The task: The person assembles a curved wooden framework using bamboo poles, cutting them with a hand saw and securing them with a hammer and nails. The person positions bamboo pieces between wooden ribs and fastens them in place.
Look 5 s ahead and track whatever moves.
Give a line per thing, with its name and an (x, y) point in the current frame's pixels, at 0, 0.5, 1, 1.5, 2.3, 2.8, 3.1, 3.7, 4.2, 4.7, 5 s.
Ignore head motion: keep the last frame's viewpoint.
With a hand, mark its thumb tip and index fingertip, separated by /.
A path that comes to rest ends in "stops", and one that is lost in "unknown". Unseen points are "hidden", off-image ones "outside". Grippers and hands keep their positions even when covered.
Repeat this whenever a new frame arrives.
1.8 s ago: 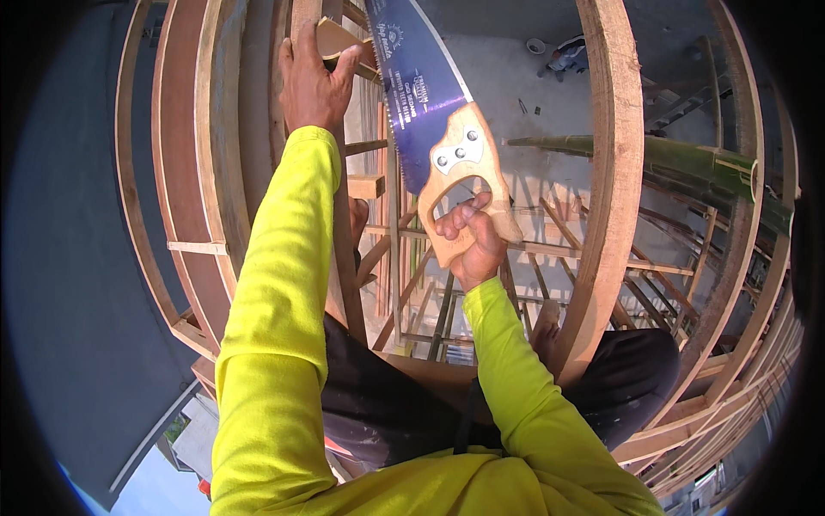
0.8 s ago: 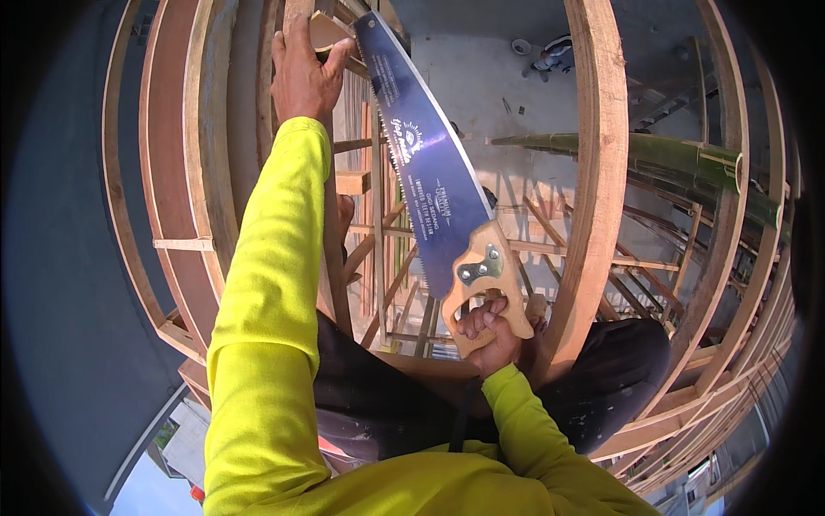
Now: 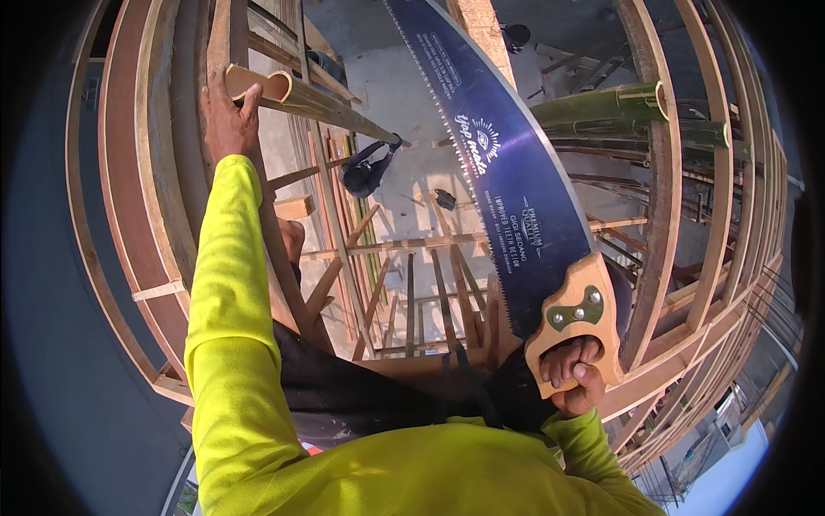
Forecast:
blue-bladed hand saw with wooden handle: (522, 206) (678, 401) (602, 375) (600, 378) hidden hidden hidden hidden hidden hidden hidden
hatchet with orange and black handle: hidden (597, 451) (597, 451) (558, 450) (297, 299) (270, 191) (280, 178) (269, 185) (273, 185) (287, 183) (271, 186)
notched green bamboo pole: (316, 106) (275, 107) stops
left hand: (256, 86)/(219, 70) (234, 113)/(194, 98) (215, 175)/(178, 152) (254, 224)/(215, 207) (263, 216)/(248, 211) (273, 217)/(266, 213) (274, 218)/(266, 213) (271, 220)/(262, 214) (274, 219)/(264, 213) (271, 221)/(260, 215) (264, 226)/(254, 217)
right hand: (578, 365)/(585, 356) (638, 434)/(642, 434) (557, 405)/(578, 397) (539, 422)/(544, 419) (335, 266)/(340, 244) (287, 180)/(292, 172) (302, 164)/(304, 157) (284, 178)/(288, 170) (293, 174)/(300, 166) (302, 169)/(310, 163) (284, 179)/(288, 172)

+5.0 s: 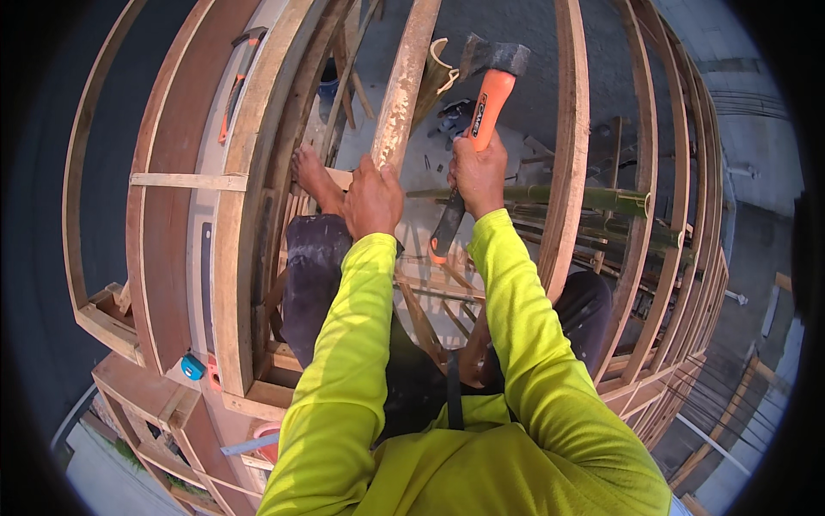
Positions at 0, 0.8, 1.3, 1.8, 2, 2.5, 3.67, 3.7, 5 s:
hatchet with orange and black handle: (480, 139) hidden hidden (466, 172) (552, 211) (545, 263) (197, 328) (195, 330) (200, 335)
left hand: (387, 167)/(367, 157) (516, 82)/(496, 23) (525, 68)/(529, 19) (405, 61)/(397, 29) (434, 58)/(424, 26) (565, 278)/(560, 253) (198, 325)/(191, 325) (197, 324)/(188, 324) (206, 323)/(182, 313)
right hand: (459, 141)/(464, 139) (451, 139)/(451, 130) (428, 147)/(444, 126) (451, 173)/(457, 168) (538, 206)/(542, 203) (541, 303)/(549, 264) (581, 309)/(589, 284) (581, 311)/(590, 286) (575, 203)/(570, 170)

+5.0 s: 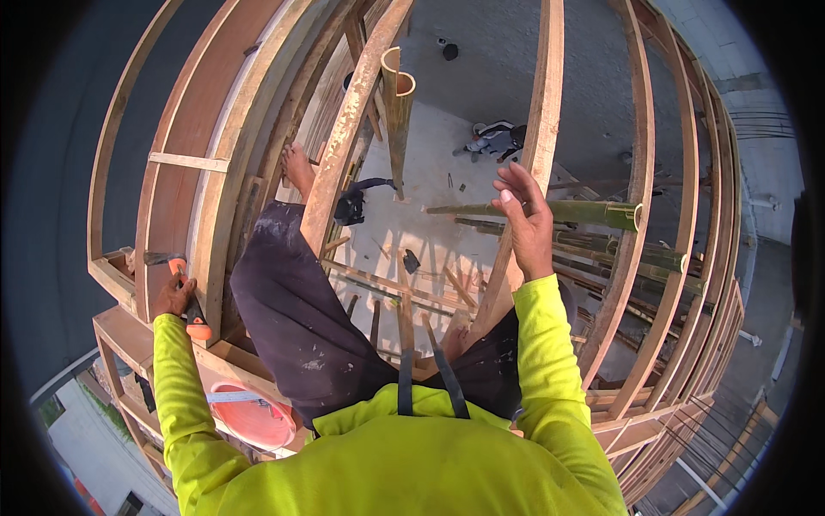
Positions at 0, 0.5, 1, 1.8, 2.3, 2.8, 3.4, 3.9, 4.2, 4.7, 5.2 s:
blue-bladed hand saw with wooden handle: hidden hidden hidden hidden hidden hidden hidden (531, 445) (499, 437) (502, 452) (646, 421)
notched green bamboo pole: (397, 119) (401, 121) (477, 155) (488, 166) (502, 171) (507, 172) (486, 151) (474, 174) (465, 166) (470, 169) (485, 162)
left hand: (192, 283)/(177, 273) (151, 294)/(139, 281) (312, 225)/(293, 172) (505, 167)/(507, 138) (502, 167)/(505, 141) (504, 167)/(507, 141) (504, 147)/(506, 139) (522, 137)/(501, 124) (510, 114)/(490, 110) (496, 136)/(491, 117) (511, 155)/(512, 146)
right hand: (507, 192)/(511, 161) (400, 87)/(386, 66) (511, 152)/(498, 113) (528, 164)/(568, 145) (538, 151)/(552, 123) (526, 158)/(562, 121) (519, 159)/(542, 125) (552, 446)/(551, 445) (467, 429)/(475, 429) (478, 451)/(489, 450) (573, 471)/(586, 469)

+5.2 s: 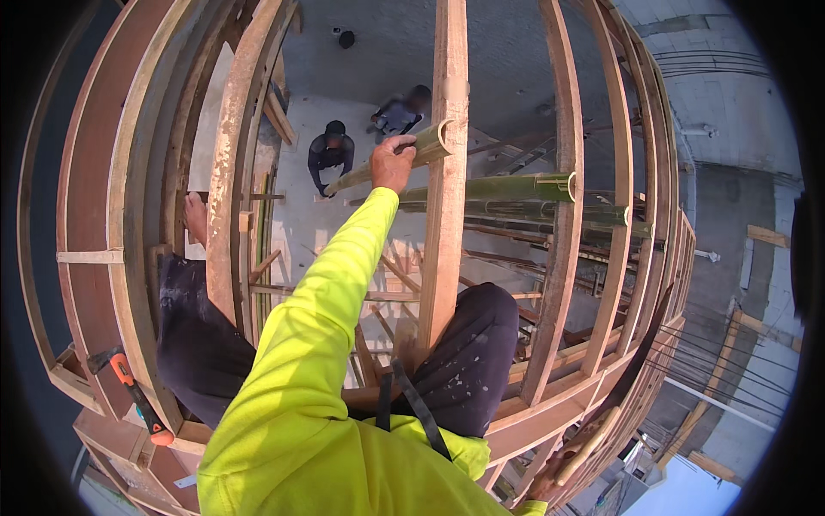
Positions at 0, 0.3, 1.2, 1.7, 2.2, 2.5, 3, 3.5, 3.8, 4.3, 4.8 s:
blue-bladed hand saw with wooden handle: (619, 400) (469, 200) (387, 208) (398, 215) (397, 196) (390, 180) (400, 205) (392, 174) (393, 178) (395, 180) (399, 173)
notched green bamboo pole: (393, 156) (363, 155) (371, 157) (369, 155) (368, 157) (366, 156) (367, 154) (370, 155) (369, 158) (363, 154) (370, 158)
left hand: (415, 150)/(416, 140) (427, 154)/(428, 144) (427, 139)/(433, 140) (425, 139)/(429, 139) (428, 142)/(428, 139) (427, 142)/(427, 137) (427, 142)/(424, 136) (433, 145)/(428, 139) (433, 145)/(428, 142) (428, 140)/(425, 137) (432, 144)/(431, 140)
right hand: (554, 459)/(568, 453) (475, 377)/(486, 370) (386, 343)/(389, 273) (392, 347)/(396, 281) (398, 320)/(404, 249) (397, 307)/(402, 239) (399, 323)/(402, 253) (396, 298)/(398, 225) (397, 295)/(404, 221) (398, 294)/(401, 226) (401, 276)/(403, 206)

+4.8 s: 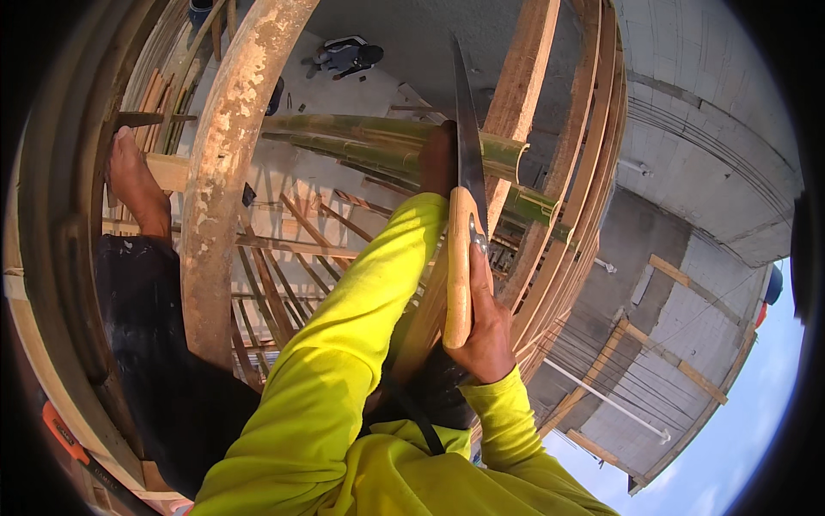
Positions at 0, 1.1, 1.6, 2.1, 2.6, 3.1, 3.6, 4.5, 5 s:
blue-bladed hand saw with wooden handle: (470, 191) (484, 422) (435, 404) (428, 405) (428, 405) (428, 405) hidden hidden hidden
notched green bamboo pole: (400, 137) (498, 212) (498, 212) (498, 212) (498, 212) (498, 212) (498, 212) (498, 212) (447, 184)
red claw hammer with black and yellow grip: hidden (430, 385) (430, 385) (433, 381) (421, 377) (470, 397) (565, 365) (573, 394) (516, 316)
small steel nails: hidden hidden hidden hidden hidden hidden (188, 460) outside (414, 178)
left hand: (462, 138)/(460, 132) (284, 174)/(271, 144) (278, 181)/(267, 135) unknown
right hand: (443, 305)/(476, 237) (446, 431)/(468, 429) (381, 402)/(411, 396) (407, 388)/(414, 383) (404, 378)/(398, 378) (463, 382)/(456, 382) (554, 361)/(552, 357) (556, 394)/(559, 385) (502, 343)/(512, 326)

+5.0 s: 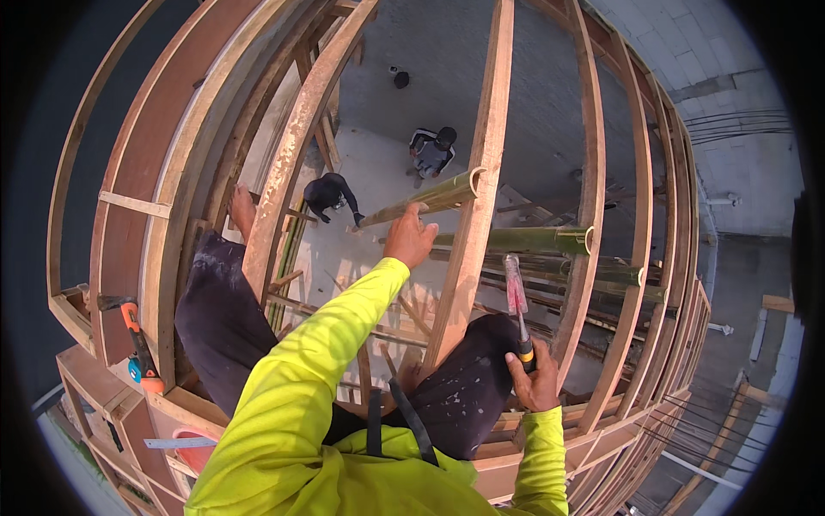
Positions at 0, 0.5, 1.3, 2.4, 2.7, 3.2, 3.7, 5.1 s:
notched green bamboo pole: (425, 201) (434, 194) (429, 184) (431, 179) (425, 186) (416, 188) (412, 189) (413, 194)
red claw hammer with black and yellow grip: (521, 322) (520, 185) (504, 170) (507, 176) (518, 180) (483, 152) (451, 156) (451, 169)
small steel nails: (420, 212) (454, 185) (439, 194) (445, 180) (452, 181) (455, 176) (457, 172) (459, 183)
left hand: (428, 222)/(421, 206) (461, 211)/(453, 185) (435, 194)/(446, 194) (444, 178)/(447, 175) (449, 177)/(453, 175) (455, 173)/(458, 175) (457, 174)/(458, 174) (459, 181)/(460, 178)
right hand: (510, 354)/(523, 339) (492, 213)/(509, 203) (477, 197)/(496, 185) (477, 202)/(499, 191) (489, 202)/(505, 191) (479, 174)/(470, 138) (461, 170)/(435, 140) (472, 186)/(441, 150)

